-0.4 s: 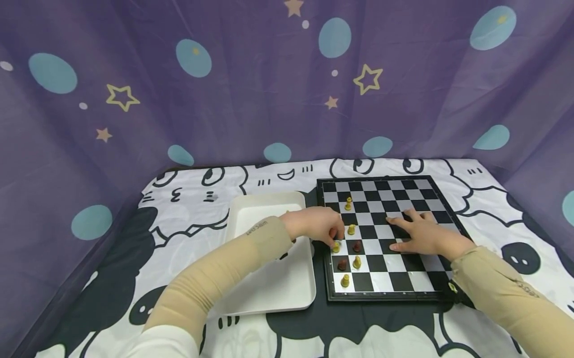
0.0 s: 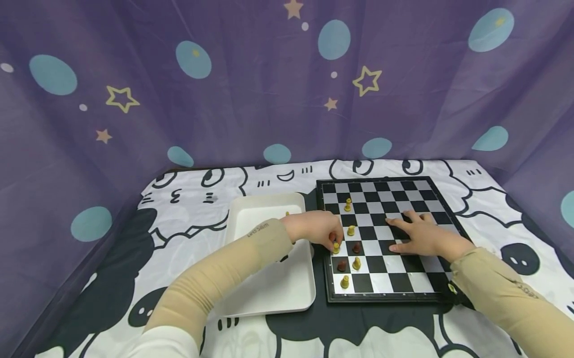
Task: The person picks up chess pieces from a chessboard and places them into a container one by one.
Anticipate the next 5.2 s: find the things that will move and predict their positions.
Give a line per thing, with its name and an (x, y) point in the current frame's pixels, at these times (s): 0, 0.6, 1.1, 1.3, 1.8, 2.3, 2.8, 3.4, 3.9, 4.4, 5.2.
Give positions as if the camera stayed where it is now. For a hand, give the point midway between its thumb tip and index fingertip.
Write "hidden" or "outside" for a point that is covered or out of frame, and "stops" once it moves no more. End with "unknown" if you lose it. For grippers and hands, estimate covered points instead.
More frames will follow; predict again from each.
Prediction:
small yellow chess piece: (335, 248) (336, 247) (338, 247) (338, 247) (332, 242) (324, 237) (314, 231) (296, 226) (285, 222) (279, 219) (279, 217)
left hand: (330, 250) (330, 250) (333, 248) (333, 248) (327, 244) (319, 240) (307, 234) (291, 229) (280, 224) (274, 220) (274, 217)

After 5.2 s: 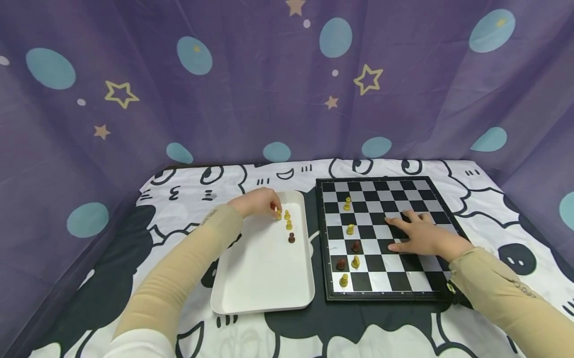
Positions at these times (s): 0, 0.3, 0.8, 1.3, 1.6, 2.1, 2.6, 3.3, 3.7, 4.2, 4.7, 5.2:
left hand: (273, 216) (272, 215) (271, 215) (272, 209) (284, 206) (312, 204) (333, 199) (342, 201) stops

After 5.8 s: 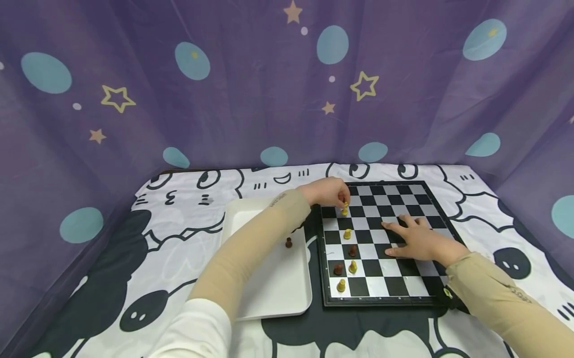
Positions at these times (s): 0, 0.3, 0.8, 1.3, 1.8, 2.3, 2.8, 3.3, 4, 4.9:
tall yellow chess piece: (345, 209) (344, 211) (343, 217) (341, 221) (334, 226) (320, 227) (306, 228) (291, 230) (277, 230) (277, 228)
left hand: (340, 207) (339, 208) (339, 214) (337, 220) (330, 224) (316, 224) (301, 226) (286, 228) (272, 225) (270, 226)

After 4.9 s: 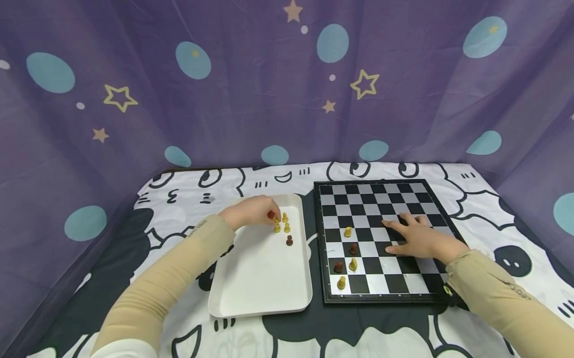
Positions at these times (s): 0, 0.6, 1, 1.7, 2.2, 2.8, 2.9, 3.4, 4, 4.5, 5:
left hand: (270, 224) (268, 221) (275, 219) (293, 221) (309, 223) (322, 223) (324, 223) (334, 221) (341, 224) (343, 229) (342, 231)

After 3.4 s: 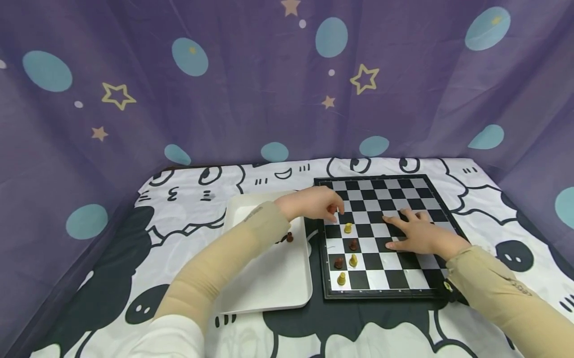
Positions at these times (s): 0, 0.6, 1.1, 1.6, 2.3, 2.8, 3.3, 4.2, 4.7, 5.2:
yellow chess pawn: (348, 228) (348, 228) (348, 228) (349, 228) (348, 228) (348, 228) (349, 228) (340, 228) (335, 227) (326, 224)
left hand: (333, 218) (340, 221) (343, 226) (342, 228) (342, 228) (342, 229) (344, 229) (335, 229) (331, 229) (322, 224)

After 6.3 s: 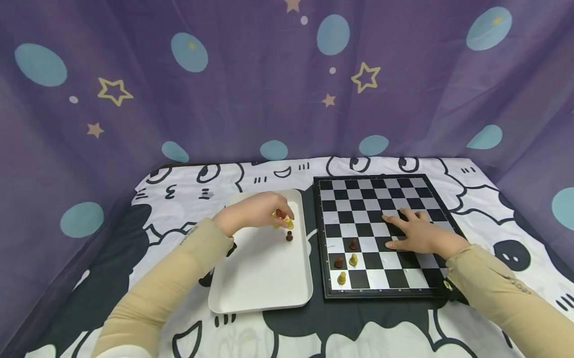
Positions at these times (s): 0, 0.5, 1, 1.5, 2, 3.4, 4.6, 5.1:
yellow chess pawn: (290, 224) (278, 233) (275, 238) (275, 237) (275, 237) (275, 237) hidden hidden
left hand: (284, 225) (272, 235) (269, 239) (269, 238) (268, 237) (298, 226) (339, 238) (347, 239)

